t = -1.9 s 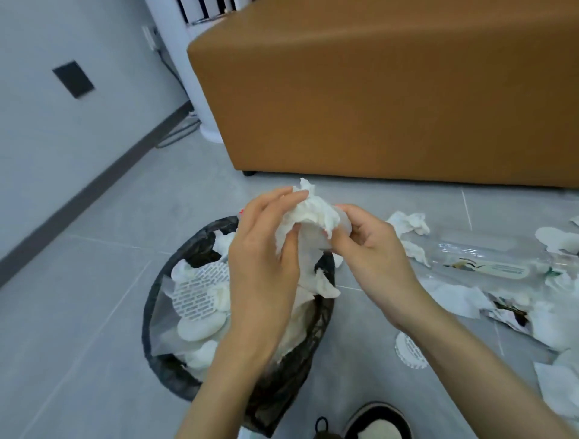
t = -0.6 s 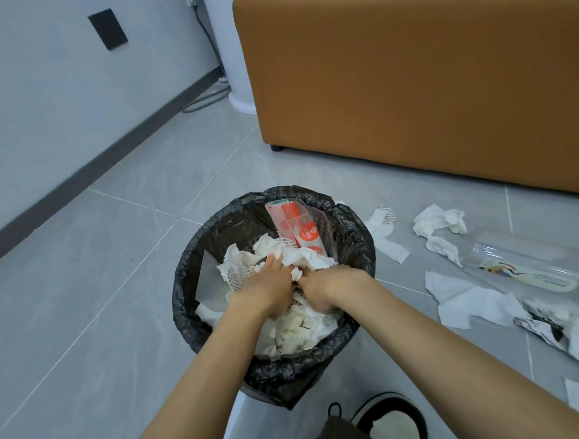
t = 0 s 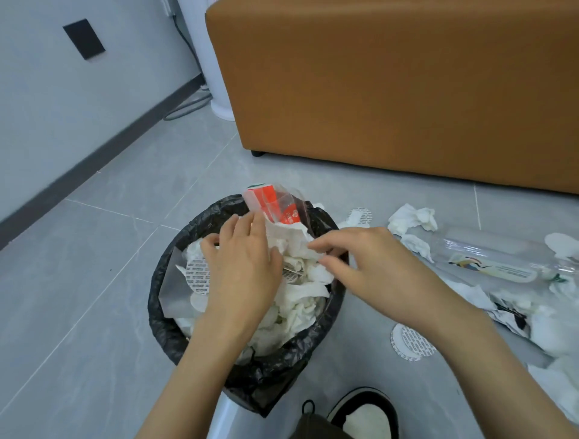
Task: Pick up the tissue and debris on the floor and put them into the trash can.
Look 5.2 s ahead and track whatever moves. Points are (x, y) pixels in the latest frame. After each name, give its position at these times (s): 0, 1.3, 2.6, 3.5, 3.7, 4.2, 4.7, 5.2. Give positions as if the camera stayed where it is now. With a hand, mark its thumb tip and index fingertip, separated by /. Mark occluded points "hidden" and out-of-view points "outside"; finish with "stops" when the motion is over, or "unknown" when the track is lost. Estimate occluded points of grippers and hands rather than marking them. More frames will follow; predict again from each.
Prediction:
blue trash can with black liner: (246, 299) (246, 299) (246, 299) (246, 299) (246, 299) (246, 271) (213, 219) (209, 222)
flat white tissue sheet: (469, 294) (452, 300) (444, 279) (271, 243) (196, 202) stops
round printed seal liner: (413, 341) (447, 365) (469, 364) hidden hidden (226, 176) stops
left hand: (270, 243)/(262, 215) (429, 310)/(440, 284) (435, 291)/(449, 277) (210, 258)/(218, 230) (256, 292)/(249, 243) (300, 326)/(275, 260) (258, 238)/(233, 201) (327, 240)/(329, 206)
right hand: (317, 253)/(298, 243) (441, 372)/(454, 344) (473, 354)/(480, 358) (310, 241)/(310, 219) (333, 261)/(330, 231) (356, 278)/(338, 248) (378, 275)/(367, 246) (397, 251)/(390, 230)

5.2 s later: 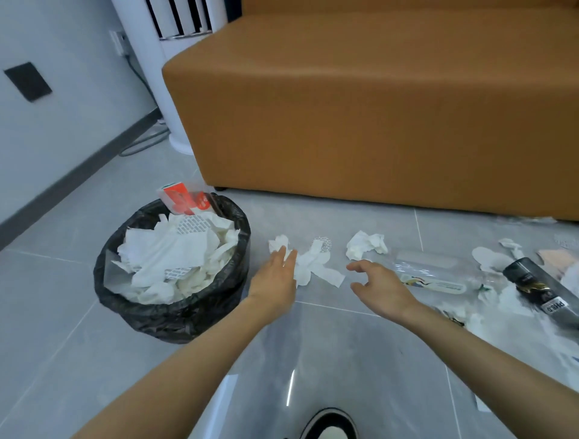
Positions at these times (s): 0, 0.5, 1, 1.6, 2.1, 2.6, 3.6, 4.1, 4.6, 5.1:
bunch of torn tissue strips: (308, 261) (308, 261) (310, 260) (330, 272) (322, 272) (294, 262) (199, 206) (197, 238) (205, 229) (205, 229)
crumpled white tissue: (365, 243) (365, 243) (366, 240) (365, 248) (371, 304) (361, 280) stops
small tissue wad with round pad: (373, 269) (373, 269) (363, 267) (352, 264) (346, 279) (328, 273) stops
left hand: (293, 276)/(293, 244) (304, 273)/(295, 250) (314, 260)/(301, 241) (321, 275)/(323, 264) (314, 260)/(316, 252) (290, 253)/(295, 243) (183, 195)/(186, 185) (204, 256)/(199, 243) (208, 243)/(186, 199) (283, 228)/(276, 192)
right hand: (353, 281)/(345, 262) (362, 289)/(355, 270) (355, 259)/(350, 238) (352, 272)/(352, 256) (350, 296)/(344, 274) (336, 339)/(340, 297) (227, 221)/(225, 193) (236, 238)/(221, 221) (266, 242)/(251, 226) (331, 261)/(326, 245)

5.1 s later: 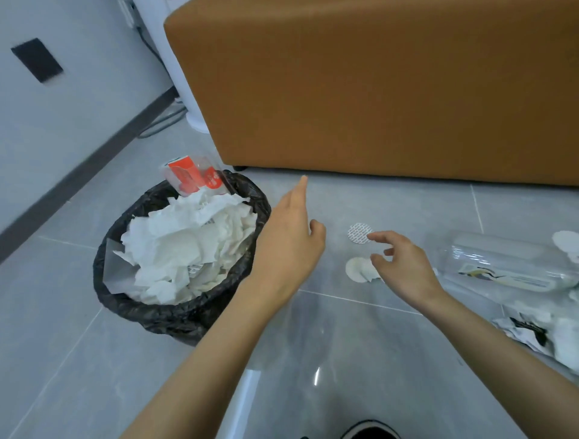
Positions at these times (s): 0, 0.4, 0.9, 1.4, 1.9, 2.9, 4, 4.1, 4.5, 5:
crumpled white tissue: (412, 277) (412, 277) (419, 303) (416, 284) (405, 247) (207, 214) hidden hidden hidden hidden
small tissue wad with round pad: (362, 269) (362, 269) (385, 295) (364, 301) (352, 252) (176, 222) hidden hidden hidden hidden
left hand: (312, 214)/(302, 166) (365, 275)/(365, 243) (372, 297)/(386, 286) (363, 302)/(365, 290) (357, 253)/(351, 241) (183, 229)/(178, 250) (212, 199)/(225, 166) (237, 195)/(251, 166) (337, 224)/(346, 200) (373, 252)/(369, 223)
right hand: (374, 254)/(366, 233) (407, 304)/(405, 264) (422, 310)/(418, 306) (414, 294)/(425, 302) (400, 258)/(394, 260) (232, 245)/(204, 224) (275, 197)/(269, 179) (304, 201)/(296, 185) (386, 231)/(381, 215) (449, 250)/(441, 233)

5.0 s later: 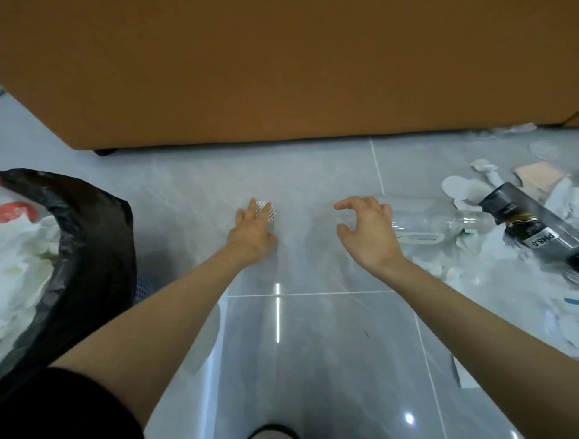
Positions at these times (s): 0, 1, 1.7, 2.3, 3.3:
round printed seal liner: (264, 211) (315, 267) outside hidden hidden
clear plastic bottle: (416, 222) (384, 241) (571, 97) outside hidden
left hand: (273, 234)/(265, 201) (314, 262)/(312, 251) outside unknown
right hand: (343, 222)/(335, 203) (404, 251)/(394, 210) outside unknown

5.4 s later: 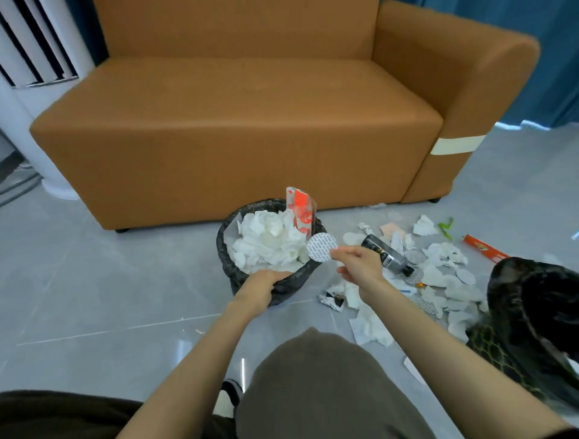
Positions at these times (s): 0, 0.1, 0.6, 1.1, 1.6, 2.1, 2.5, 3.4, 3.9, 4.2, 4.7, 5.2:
bunch of white tissue pieces: (369, 328) (369, 328) (369, 328) (369, 328) (369, 328) (370, 331) (356, 334) (370, 304) (334, 230) (293, 227) (288, 232) (291, 228)
small white tissue scrap: (412, 368) (412, 368) (412, 368) (412, 368) (389, 360) (381, 313) (373, 317) hidden hidden hidden hidden hidden
right hand: (330, 249)/(333, 250) (333, 247)/(336, 247) (380, 287)/(378, 281) (385, 386)/(383, 367) (381, 382)/(380, 379) (367, 332)/(368, 330) (360, 345)/(360, 342) (387, 308)/(395, 308) (347, 237)/(349, 232) (305, 232)/(305, 218) (300, 255)/(289, 248) (327, 249)/(313, 231)

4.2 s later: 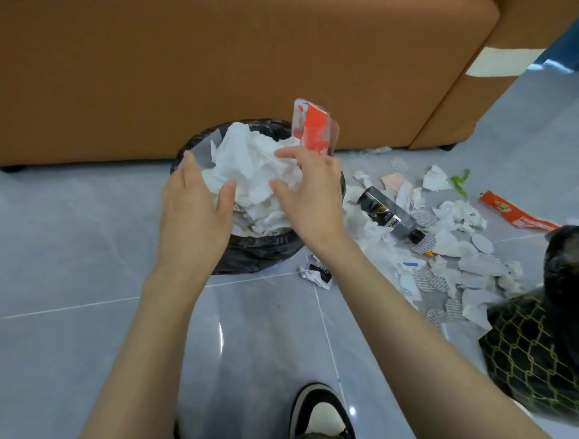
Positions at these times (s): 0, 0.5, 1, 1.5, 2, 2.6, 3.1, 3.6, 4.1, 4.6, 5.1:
clear plastic bag with tissues: (380, 249) (380, 249) (380, 249) (380, 249) (380, 249) (414, 288) (444, 280) (385, 290) (378, 281) (463, 245) (426, 119)
crumpled black and white wrapper: (318, 274) (318, 274) (318, 274) (318, 274) (318, 274) (318, 274) (318, 290) (319, 306) (320, 323) (383, 280) (348, 190)
left hand: (229, 180)/(195, 158) (234, 217)/(237, 178) (248, 209)/(248, 169) (331, 233)/(359, 191) (335, 278)/(349, 244) (344, 314)/(340, 271) (343, 299)/(342, 302) (323, 316)/(326, 270) (318, 302)/(322, 300) (376, 258)/(378, 246) (334, 150)/(339, 125)
right hand: (275, 176)/(276, 151) (267, 214)/(251, 203) (311, 206)/(289, 176) (373, 271)/(368, 245) (366, 310)/(356, 276) (392, 317)/(395, 328) (425, 291)/(419, 303) (358, 313)/(388, 281) (370, 305)/(371, 306) (424, 253)/(418, 248) (403, 132)/(390, 127)

